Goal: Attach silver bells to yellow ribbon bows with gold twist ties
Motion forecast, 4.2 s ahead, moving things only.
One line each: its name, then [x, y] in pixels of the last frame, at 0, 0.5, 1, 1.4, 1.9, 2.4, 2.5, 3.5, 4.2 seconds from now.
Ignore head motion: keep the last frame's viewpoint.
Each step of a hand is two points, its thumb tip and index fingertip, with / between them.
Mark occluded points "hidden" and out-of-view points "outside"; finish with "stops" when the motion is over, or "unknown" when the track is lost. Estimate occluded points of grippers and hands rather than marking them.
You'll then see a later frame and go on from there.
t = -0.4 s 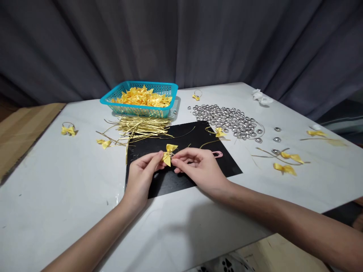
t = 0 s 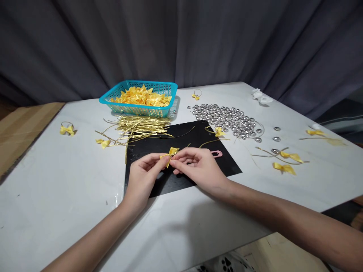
left hand: [170, 157]/[170, 157] [171, 157]/[170, 158] [172, 155]/[170, 157] [171, 156]/[167, 158] [175, 161]/[170, 159] [177, 164]/[171, 162] [177, 164]/[171, 163] [172, 170]/[174, 168] [171, 168]/[172, 167]
right hand: [165, 162]/[171, 162] [164, 161]/[170, 160] [165, 159]/[174, 159] [164, 161]/[170, 161] [169, 152]/[174, 157] [170, 153]/[171, 157] [170, 152]/[172, 156] [181, 152]/[182, 153] [177, 156]/[179, 161]

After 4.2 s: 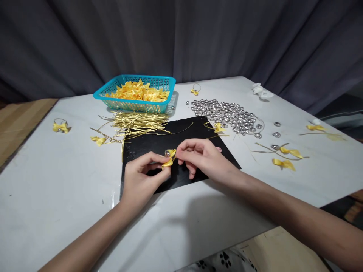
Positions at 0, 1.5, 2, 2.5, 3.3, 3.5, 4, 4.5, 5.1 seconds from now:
yellow ribbon bow with silver bell and gold twist tie: [170, 157] [171, 157] [168, 156] [168, 155] [169, 155] [169, 156] [169, 156] [169, 156] [165, 151]
left hand: [169, 166]/[170, 164] [168, 167]/[172, 161] [168, 165]/[172, 166] [166, 164]/[171, 165] [165, 164]/[170, 165] [165, 164]/[170, 166] [165, 164]/[170, 165] [163, 163]/[170, 165] [169, 156]/[165, 157]
right hand: [175, 153]/[177, 158] [171, 152]/[176, 157] [172, 152]/[175, 159] [171, 158]/[173, 160] [170, 154]/[175, 157] [171, 153]/[176, 156] [173, 151]/[177, 156] [176, 145]/[181, 150] [167, 157]/[168, 155]

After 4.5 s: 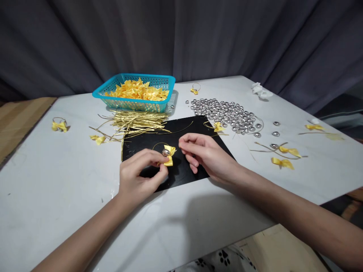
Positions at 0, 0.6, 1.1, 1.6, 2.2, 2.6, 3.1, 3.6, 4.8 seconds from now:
yellow ribbon bow with silver bell and gold twist tie: [168, 155] [165, 149] [161, 148] [171, 157] [171, 155] [169, 149] [170, 149] [170, 151] [164, 146]
left hand: [162, 161]/[169, 164] [168, 155]/[164, 155] [163, 146]/[157, 151] [171, 156]/[168, 153] [168, 154]/[164, 151] [170, 151]/[166, 151] [171, 153]/[168, 151] [172, 157]/[171, 152] [164, 147]/[161, 148]
right hand: [175, 144]/[181, 149] [167, 156]/[167, 154] [181, 137]/[183, 144] [174, 150]/[176, 154] [184, 140]/[186, 136] [167, 161]/[168, 162] [170, 154]/[170, 155] [170, 155]/[171, 157] [173, 146]/[175, 155]

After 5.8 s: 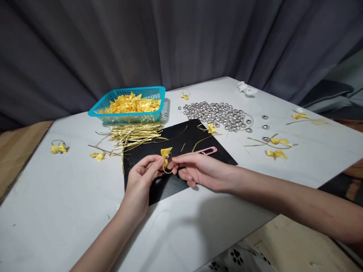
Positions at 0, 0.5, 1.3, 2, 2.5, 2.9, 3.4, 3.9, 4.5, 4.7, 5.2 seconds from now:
left hand: [165, 157]/[164, 159] [167, 158]/[166, 160] [167, 158]/[165, 160] [170, 162]/[164, 160] [171, 163]/[166, 160] [168, 162]/[163, 160] [169, 162]/[163, 158] [173, 165]/[167, 160] [169, 162]/[167, 161] [163, 158]/[160, 159] [163, 157]/[163, 152]
right hand: [171, 160]/[170, 168] [166, 166]/[169, 172] [166, 162]/[172, 170] [168, 164]/[170, 167] [168, 162]/[173, 168] [169, 161]/[170, 166] [165, 166]/[170, 168] [171, 157]/[172, 163] [172, 154]/[174, 162] [168, 161]/[172, 164] [175, 164]/[173, 162]

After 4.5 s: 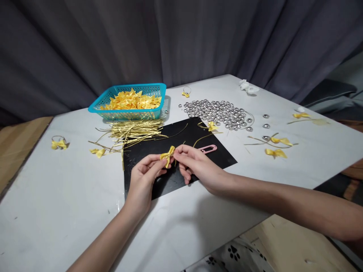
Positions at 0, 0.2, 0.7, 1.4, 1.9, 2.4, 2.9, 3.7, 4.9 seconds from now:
yellow ribbon bow with silver bell and gold twist tie: [168, 156] [163, 153] [162, 151] [164, 153] [167, 153] [168, 154] [169, 156] [163, 155] [161, 153]
left hand: [169, 158]/[167, 158] [163, 155]/[160, 156] [163, 154]/[163, 149] [166, 156]/[167, 152] [169, 158]/[168, 152] [170, 156]/[170, 155] [169, 156]/[168, 157] [164, 155]/[162, 156] [163, 154]/[159, 154]
right hand: [172, 151]/[174, 159] [168, 157]/[172, 160] [175, 161]/[172, 159] [172, 152]/[167, 152] [168, 158]/[169, 156] [168, 160]/[170, 158] [169, 160]/[170, 159] [164, 162]/[164, 179] [168, 159]/[166, 172]

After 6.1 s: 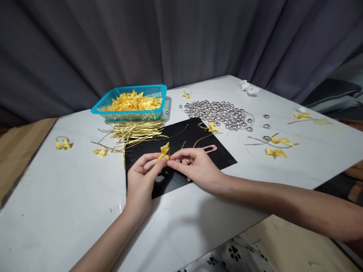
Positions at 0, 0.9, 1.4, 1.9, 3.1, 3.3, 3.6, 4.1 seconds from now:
yellow ribbon bow with silver bell and gold twist tie: [164, 153] [163, 156] [166, 154] [168, 155] [170, 157] [170, 158] [170, 159] [168, 156]
left hand: [167, 156]/[161, 155] [167, 159]/[161, 156] [167, 157]/[165, 153] [173, 161]/[167, 154] [175, 165]/[167, 157] [177, 165]/[167, 157] [178, 167]/[168, 157] [176, 161]/[164, 155]
right hand: [167, 162]/[166, 163] [166, 163]/[170, 167] [169, 157]/[172, 161] [171, 154]/[173, 159] [174, 153]/[175, 160] [173, 156]/[175, 160] [172, 154]/[173, 160] [172, 157]/[172, 162]

